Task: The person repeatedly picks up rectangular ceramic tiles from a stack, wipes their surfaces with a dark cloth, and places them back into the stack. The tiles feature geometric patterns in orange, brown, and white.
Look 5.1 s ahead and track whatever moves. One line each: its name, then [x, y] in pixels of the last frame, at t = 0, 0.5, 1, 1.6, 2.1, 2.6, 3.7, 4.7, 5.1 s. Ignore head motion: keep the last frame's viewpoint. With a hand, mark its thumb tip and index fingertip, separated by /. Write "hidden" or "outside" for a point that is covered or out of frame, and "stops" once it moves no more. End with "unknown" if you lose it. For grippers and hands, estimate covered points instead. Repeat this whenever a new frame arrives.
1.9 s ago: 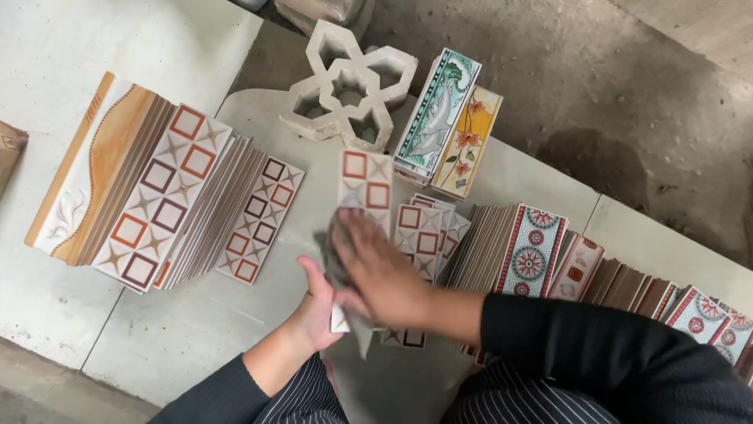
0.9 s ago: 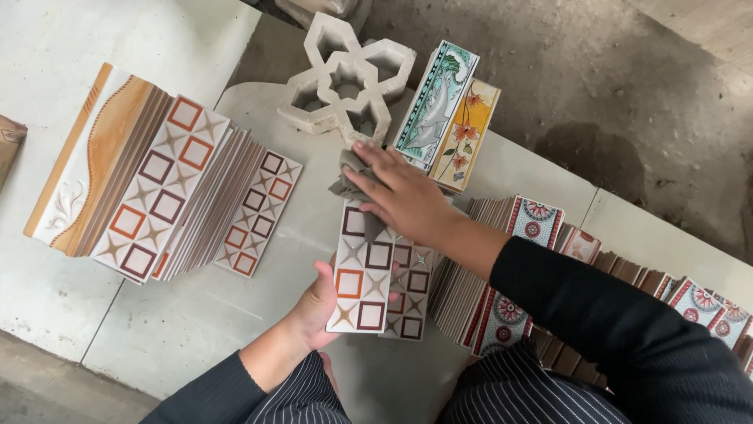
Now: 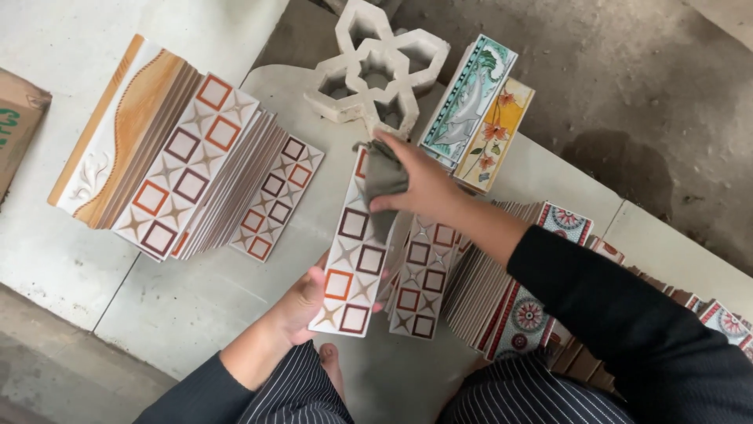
dark grey cloth: [384, 183] [380, 182] [378, 198] [381, 228] [396, 221] [448, 223] [439, 227] [377, 248] [368, 295]
geometric patterned tile: [360, 241] [327, 222] [296, 195] [279, 192] stops
geometric patterned tile: [425, 269] [425, 269] [425, 269] [425, 269] [425, 269] [424, 268] [404, 251] [388, 236] [390, 243]
left hand: [311, 271]/[367, 242] [330, 283]/[289, 221] [296, 236]/[262, 203] [300, 228]/[291, 190] [291, 225]/[283, 188] [414, 279]/[402, 244] [378, 223]/[427, 238] [355, 231]/[399, 248] [362, 246]/[393, 248]
right hand: [367, 216]/[381, 131] [365, 182]/[380, 177] [367, 191]/[380, 189] [372, 224]/[379, 219] [391, 218]/[397, 213] [433, 222]/[442, 211] [423, 214]/[436, 204] [386, 245]/[356, 235] [378, 297]/[354, 275]

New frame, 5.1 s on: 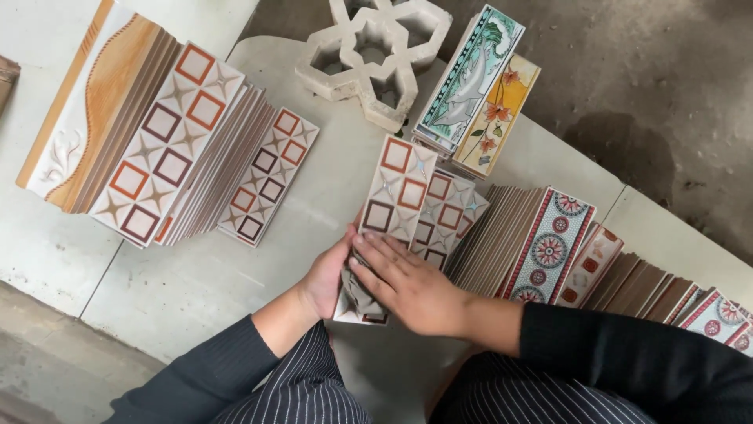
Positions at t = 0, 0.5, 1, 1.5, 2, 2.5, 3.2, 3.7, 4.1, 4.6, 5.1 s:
dark grey cloth: [362, 286] [420, 188] [451, 143] [354, 339] [346, 146] [331, 118] [305, 123] [308, 125] [303, 127] [354, 154] [459, 207]
geometric patterned tile: [386, 230] [388, 251] [391, 248] [366, 218] [318, 234] [283, 176] [263, 170] [261, 173] [259, 174] [262, 179] [271, 184]
left hand: [357, 233]/[389, 236] [360, 245]/[392, 236] [365, 245]/[400, 212] [325, 210]/[381, 237] [285, 208]/[310, 205] [289, 220]/[249, 190] [287, 215]/[283, 178] [277, 219]/[280, 185] [275, 219]/[277, 186] [294, 234]/[293, 195] [438, 252]/[413, 215]
right hand: [373, 288]/[348, 266] [398, 220]/[427, 153] [437, 162]/[450, 110] [366, 325]/[323, 308] [336, 171]/[349, 139] [312, 128]/[333, 129] [280, 130]/[309, 117] [281, 126]/[311, 118] [286, 131]/[303, 134] [338, 176]/[362, 151] [455, 224]/[465, 206]

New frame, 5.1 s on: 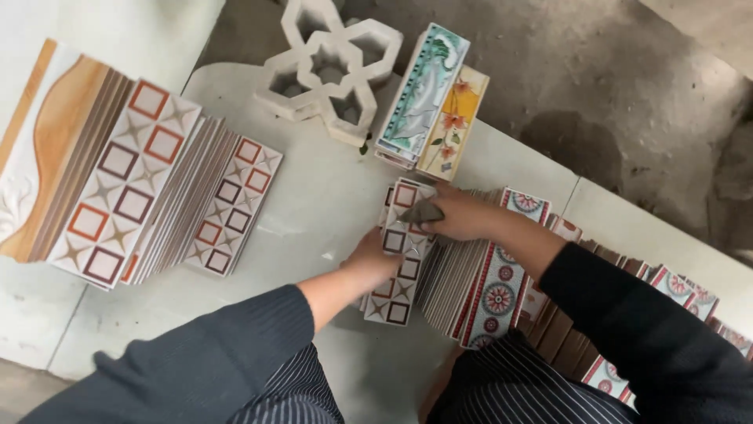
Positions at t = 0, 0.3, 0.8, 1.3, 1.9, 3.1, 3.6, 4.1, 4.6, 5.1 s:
dark grey cloth: [422, 212] [422, 201] [444, 194] [440, 185] [385, 243] [395, 232] [390, 306] [369, 245] [381, 228] [356, 297]
geometric patterned tile: [400, 252] [400, 253] [412, 254] [408, 255] [395, 207] [386, 209] [381, 204] [363, 186] [394, 231] [374, 229]
left hand: [407, 257]/[381, 223] [403, 254]/[384, 210] [399, 247]/[393, 210] [372, 215]/[390, 206] [364, 172]/[414, 183] [366, 170]/[408, 184] [359, 164]/[404, 181] [329, 148]/[379, 164] [368, 193]/[421, 208] [350, 196]/[393, 201]
right hand: [419, 229]/[429, 210] [417, 215]/[428, 198] [432, 179]/[444, 183] [424, 186]/[433, 172] [399, 228]/[368, 206] [419, 213]/[375, 201] [395, 282]/[362, 294] [378, 243]/[347, 221] [367, 239]/[366, 213] [364, 322]/[367, 313]

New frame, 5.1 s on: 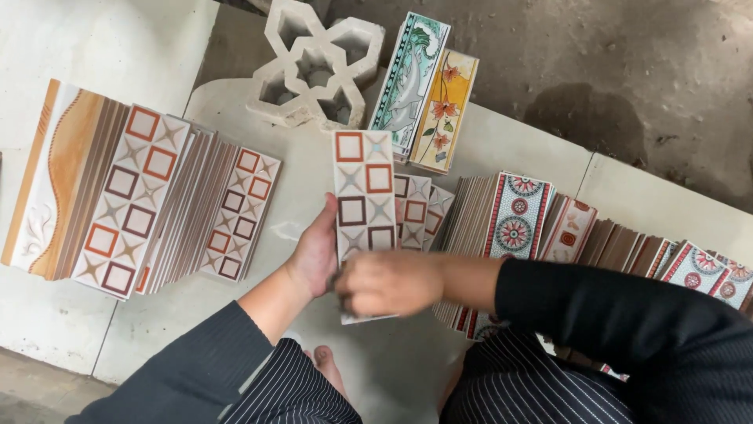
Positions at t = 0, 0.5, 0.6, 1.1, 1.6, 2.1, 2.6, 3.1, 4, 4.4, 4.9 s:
dark grey cloth: [344, 294] [337, 312] [338, 311] [360, 171] [352, 334] [339, 167] [330, 209] [318, 215] [352, 232] [358, 230] [388, 193]
geometric patterned tile: [366, 226] [342, 226] [340, 224] [372, 238] [325, 216] [306, 268] [270, 233] [254, 206] [236, 208] stops
left hand: [336, 196]/[382, 197] [307, 202]/[355, 199] [306, 215]/[353, 210] [342, 207]/[387, 209] [289, 202]/[335, 190] [281, 226]/[338, 248] [299, 262]/[259, 215] [271, 229]/[234, 196] [261, 224]/[249, 192] [266, 229]/[252, 191] [383, 325]/[364, 246]
right hand: [351, 319]/[358, 310] [345, 314]/[316, 288] [339, 328]/[315, 288] [353, 179]/[353, 127] [349, 340]/[312, 333] [329, 163]/[325, 157] [289, 180]/[315, 190] [290, 181]/[307, 200] [328, 202]/[332, 222] [332, 200]/[340, 215] [377, 213]/[381, 176]

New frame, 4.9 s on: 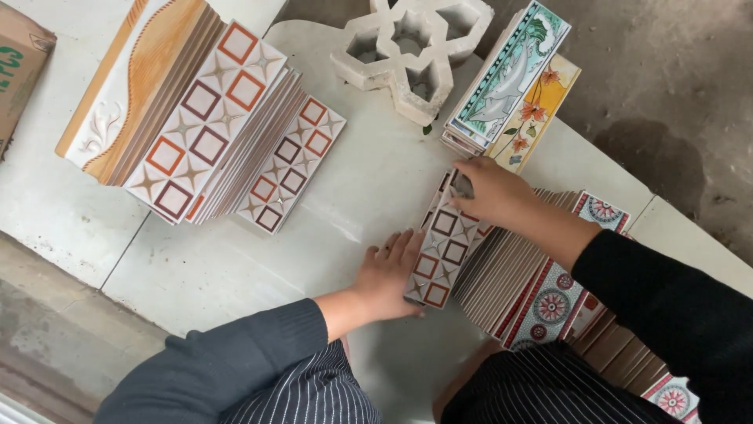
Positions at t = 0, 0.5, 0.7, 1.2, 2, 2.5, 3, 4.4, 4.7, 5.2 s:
dark grey cloth: [462, 184] [490, 186] [506, 195] [495, 188] [437, 205] [438, 187] [397, 315] [444, 222] [448, 192] [446, 166]
geometric patterned tile: [447, 238] [452, 239] [454, 239] [424, 245] [417, 208] [407, 238] [385, 169] [412, 233] [405, 236] [378, 235]
left hand: [421, 313]/[422, 230] [409, 300]/[435, 238] [407, 296]/[429, 240] [412, 210]/[447, 241] [391, 185]/[438, 205] [394, 207]/[434, 225] [349, 153]/[407, 149] [395, 206]/[437, 228] [397, 203]/[438, 231] [354, 203]/[399, 217]
right hand: [449, 201]/[457, 165] [475, 202]/[490, 167] [488, 183]/[497, 177] [472, 171]/[478, 168] [446, 215]/[409, 185] [454, 198]/[435, 140] [405, 303]/[369, 286] [472, 200]/[419, 200] [457, 192]/[432, 167] [427, 156]/[428, 144]

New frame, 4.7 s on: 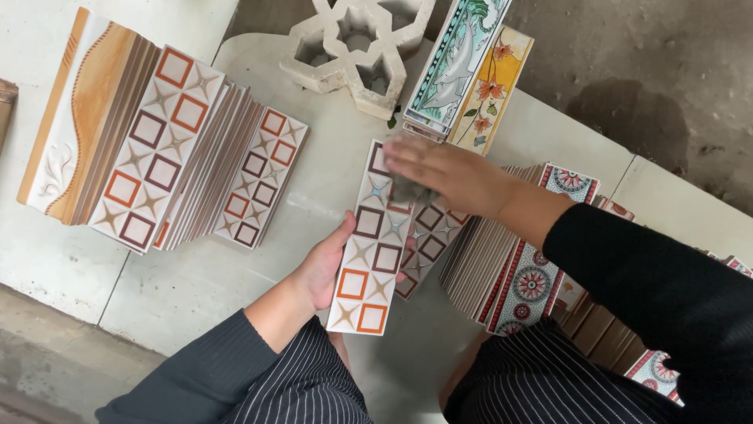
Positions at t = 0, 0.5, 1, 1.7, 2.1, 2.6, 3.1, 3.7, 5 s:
dark grey cloth: [408, 186] [402, 161] [354, 133] [311, 120] [289, 107] [288, 176] [293, 140] [298, 142] [457, 179]
geometric patterned tile: [373, 237] [344, 240] [291, 185] [247, 178] [250, 175] [251, 175] [248, 181] [248, 181] [262, 178]
left hand: [356, 206]/[405, 227] [313, 212]/[365, 218] [293, 230]/[266, 191] [296, 268]/[286, 228] [300, 269]/[292, 223] [295, 269]/[291, 225] [274, 258]/[212, 242] [250, 243]/[193, 244] [392, 296]/[392, 245]
right hand: [418, 185]/[386, 165] [377, 154]/[383, 141] [324, 130]/[351, 128] [289, 120]/[313, 120] [291, 119]/[289, 102] [272, 179]/[289, 170] [299, 160]/[303, 115] [301, 155]/[300, 121] [463, 197]/[466, 177]

